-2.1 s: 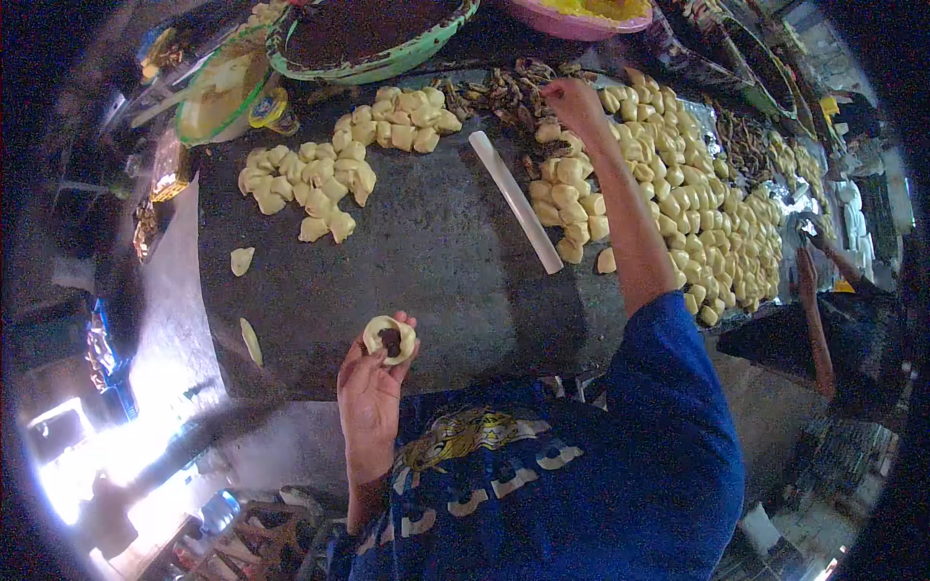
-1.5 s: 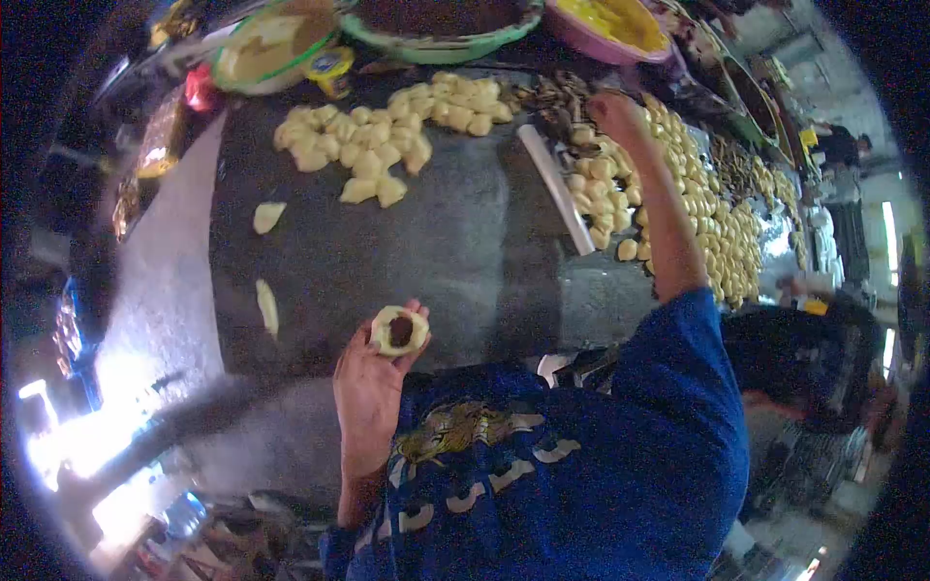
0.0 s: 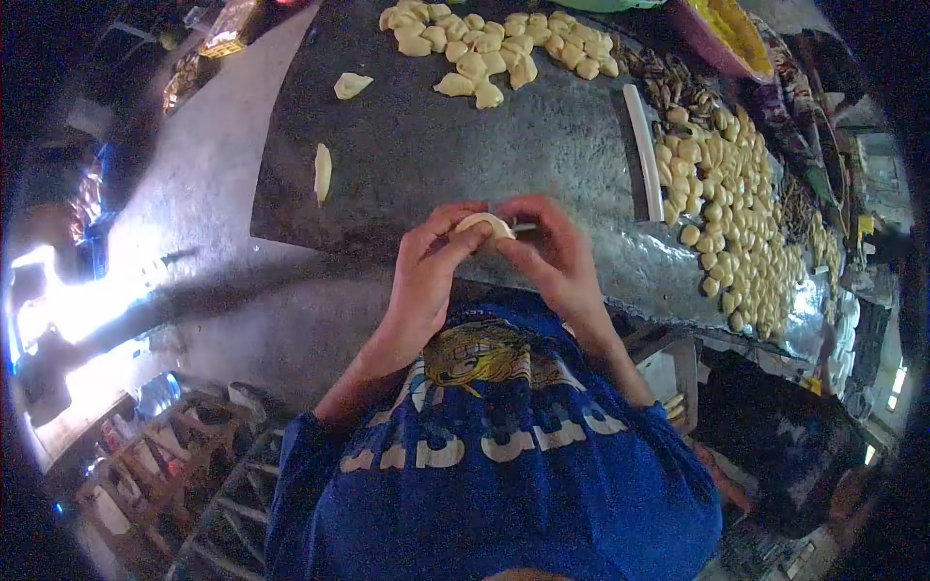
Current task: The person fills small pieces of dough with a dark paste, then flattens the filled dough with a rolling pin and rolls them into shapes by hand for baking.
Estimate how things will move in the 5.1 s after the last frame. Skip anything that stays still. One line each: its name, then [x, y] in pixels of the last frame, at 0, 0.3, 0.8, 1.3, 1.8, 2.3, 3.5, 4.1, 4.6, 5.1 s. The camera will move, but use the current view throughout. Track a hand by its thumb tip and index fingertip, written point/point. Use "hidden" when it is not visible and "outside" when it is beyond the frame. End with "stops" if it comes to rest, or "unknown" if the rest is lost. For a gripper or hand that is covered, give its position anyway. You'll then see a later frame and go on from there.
filled dough piece: [484, 227] [494, 242] [487, 248] [473, 245] [452, 234] [455, 226] [383, 235] [435, 224] [456, 207] [465, 202]
left hand: [480, 230]/[487, 217] [461, 233]/[478, 226] [443, 233]/[480, 241] [431, 235]/[463, 236] [421, 226]/[444, 224] [422, 222]/[444, 220] [354, 244]/[378, 223] [408, 211]/[425, 211] [428, 200]/[441, 195] [436, 200]/[455, 185]
right hand: [506, 229]/[506, 219] [515, 235]/[513, 234] [520, 233]/[508, 235] [504, 231]/[493, 231] [456, 258]/[451, 217] [463, 239]/[465, 209] [400, 233]/[407, 210] [442, 226]/[445, 203] [481, 225]/[497, 202] [489, 194]/[502, 183]

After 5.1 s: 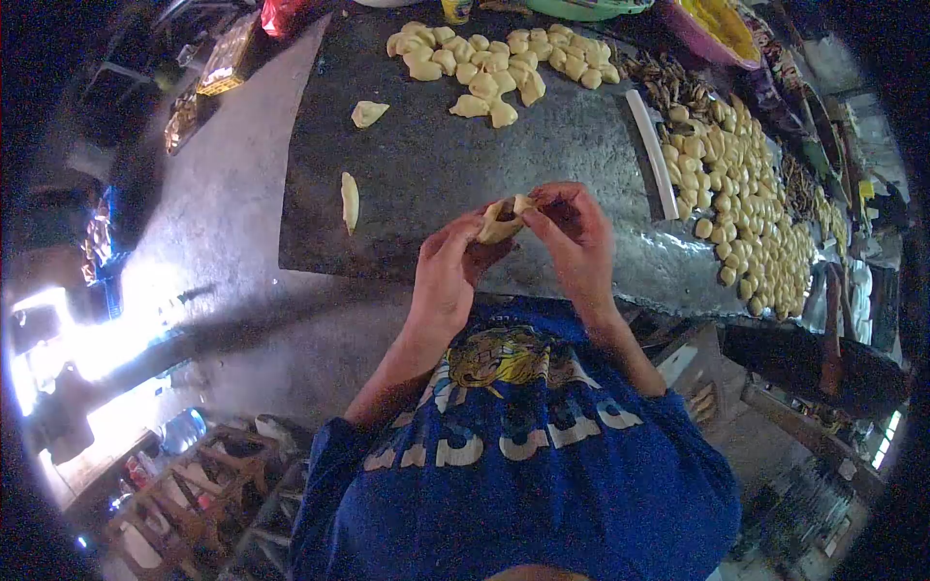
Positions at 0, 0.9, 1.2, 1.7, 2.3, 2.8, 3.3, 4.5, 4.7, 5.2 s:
filled dough piece: [503, 219] [488, 243] [497, 244] [515, 245] [531, 223] [532, 247] [543, 240] [546, 227] stops
white rolling pin: [655, 153] [655, 153] [655, 153] [655, 153] [655, 153] [655, 153] [655, 153] [654, 147] [651, 151] [532, 212]
left hand: [475, 220]/[490, 204] [476, 229]/[490, 227] [485, 241]/[494, 237] [500, 239]/[508, 240] [518, 223]/[521, 222] [518, 241]/[525, 243] [516, 243]/[522, 236] [507, 246]/[512, 220] [503, 243]/[507, 218] [484, 239]/[497, 201]
right hand: [527, 211]/[536, 198] [497, 228]/[501, 222] [503, 231]/[503, 227] [520, 234]/[517, 231] [546, 223]/[539, 214] [550, 238]/[545, 227] [571, 244]/[566, 229] [642, 192]/[657, 166] [647, 175]/[663, 156] [586, 244]/[578, 215]

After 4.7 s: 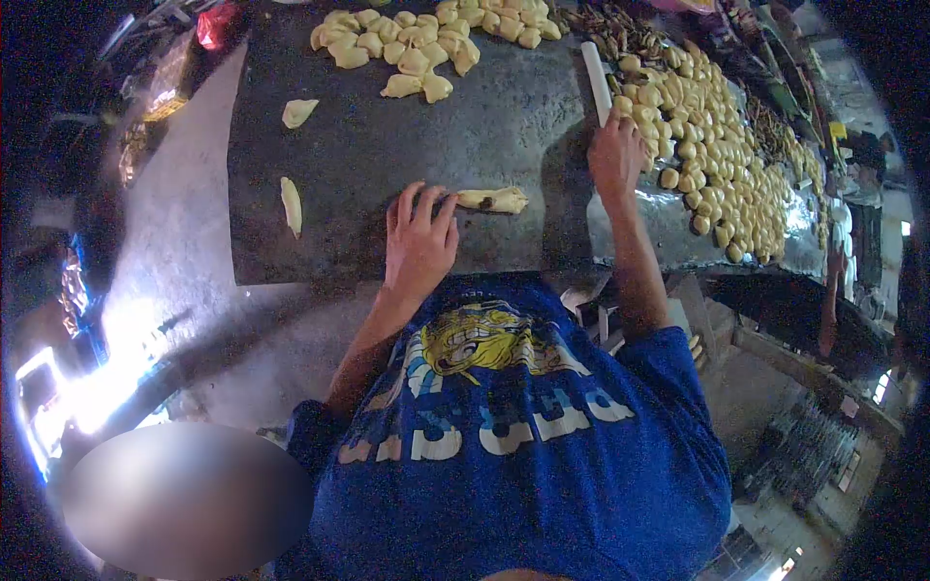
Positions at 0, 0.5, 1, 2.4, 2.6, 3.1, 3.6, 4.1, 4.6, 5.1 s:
white rolling pin: [603, 105] [474, 186] [562, 139] [558, 158] [558, 158] [558, 158] [483, 182] [472, 196] [479, 173] [489, 170]
left hand: [451, 223]/[452, 195] [427, 223]/[433, 181] [474, 196]/[466, 192] [462, 207]/[464, 194] [460, 219]/[463, 200] [448, 229]/[448, 203] [431, 244]/[424, 202] [451, 210]/[432, 165] [456, 152]/[428, 111] [447, 132]/[433, 94]
right hand: [601, 129]/[615, 108] [539, 210]/[526, 182] [591, 171]/[591, 144] [526, 192]/[529, 182] [518, 213]/[523, 203] [534, 229]/[536, 202] [540, 202]/[528, 173] [510, 207]/[498, 173] [501, 159]/[510, 118] [530, 172]/[522, 135]

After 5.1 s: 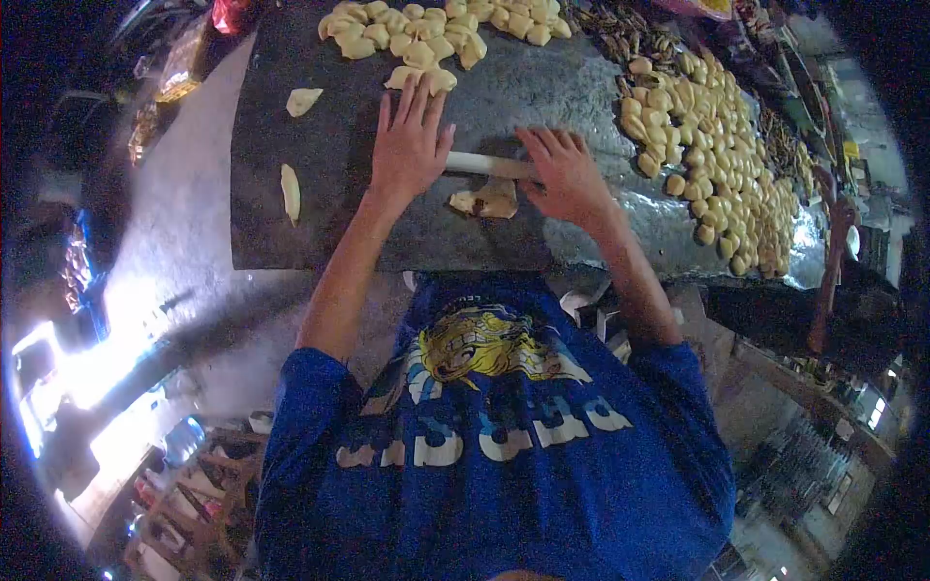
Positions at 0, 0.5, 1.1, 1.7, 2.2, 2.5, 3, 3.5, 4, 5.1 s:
white rolling pin: [487, 166] [481, 207] [483, 202] [480, 214] [479, 228] [480, 226] [478, 224] [480, 222] [532, 186] [629, 149]
left hand: [448, 125]/[436, 87] [441, 202]/[430, 163] [435, 202]/[444, 169] [428, 219]/[439, 186] [438, 234]/[443, 208] [437, 236]/[444, 212] [433, 238]/[442, 215] [439, 236]/[445, 211] [440, 248]/[439, 208] [449, 188]/[440, 158]
right hand: [530, 170]/[524, 132] [534, 235]/[532, 194] [544, 229]/[535, 201] [540, 244]/[532, 211] [538, 252]/[527, 222] [541, 256]/[529, 226] [537, 255]/[529, 227] [538, 250]/[529, 225] [574, 248]/[580, 223] [527, 208]/[545, 194]

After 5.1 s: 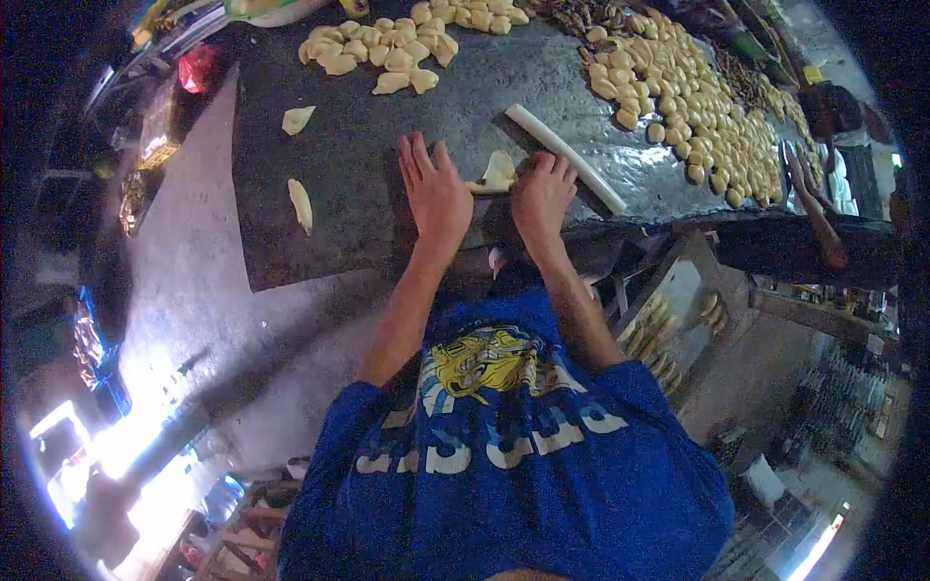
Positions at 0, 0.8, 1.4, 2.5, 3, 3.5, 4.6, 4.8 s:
filled dough piece: [494, 177] [483, 129] [341, 161] [265, 224] stops
pale dough piece: [296, 119] [296, 119] [296, 119] [282, 130] [368, 281] outside [371, 138] [396, 227]
left hand: [452, 171]/[438, 145] [396, 110]/[380, 87] [277, 350]/[251, 342] [271, 353]/[248, 340] [369, 265]/[349, 243] [375, 101]/[346, 72] [348, 165]/[373, 151] [370, 237]/[390, 229]
right hand: [527, 176]/[540, 160] [498, 126]/[491, 104] [332, 159]/[325, 155] [291, 130]/[281, 125] [376, 248]/[365, 235] outside [356, 77]/[352, 118] [385, 210]/[385, 209]

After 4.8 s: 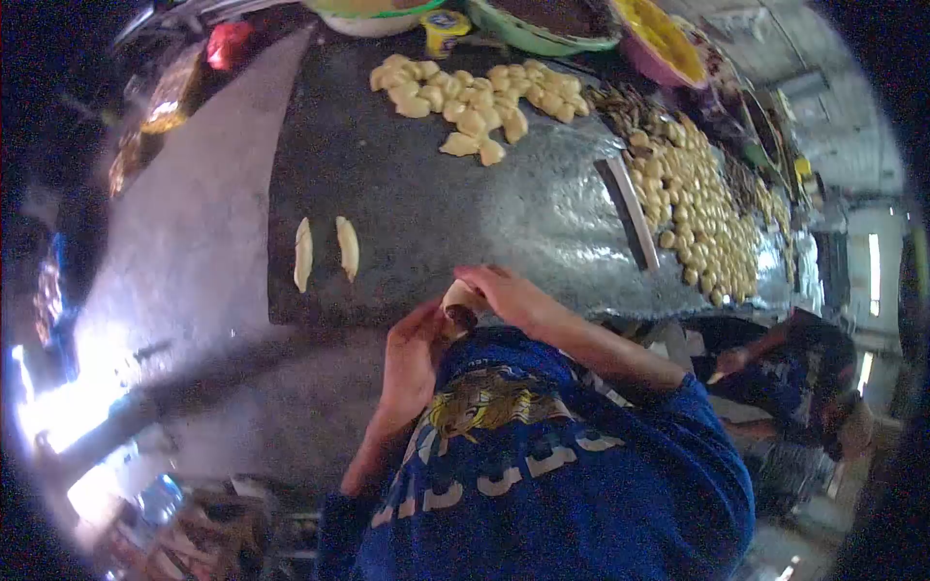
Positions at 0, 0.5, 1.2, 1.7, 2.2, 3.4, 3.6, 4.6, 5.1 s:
pale dough piece: [462, 304] [487, 278] [550, 210] [542, 214] [500, 260] [493, 330] [511, 302] [538, 269] [547, 272]
left hand: [441, 311]/[455, 304] [460, 258]/[479, 256] [541, 199]/[545, 197] [531, 211]/[537, 197] [469, 268]/[490, 240] [488, 330]/[492, 318] [505, 307]/[506, 294] [513, 276]/[513, 262] [526, 294]/[538, 263]
right hand: [462, 289]/[452, 282] [523, 273]/[503, 263] [634, 89]/[630, 85] [661, 87]/[656, 82] [539, 261]/[528, 248] [515, 327]/[512, 314] [539, 300]/[529, 288] [567, 285]/[571, 264] [566, 297]/[567, 270]

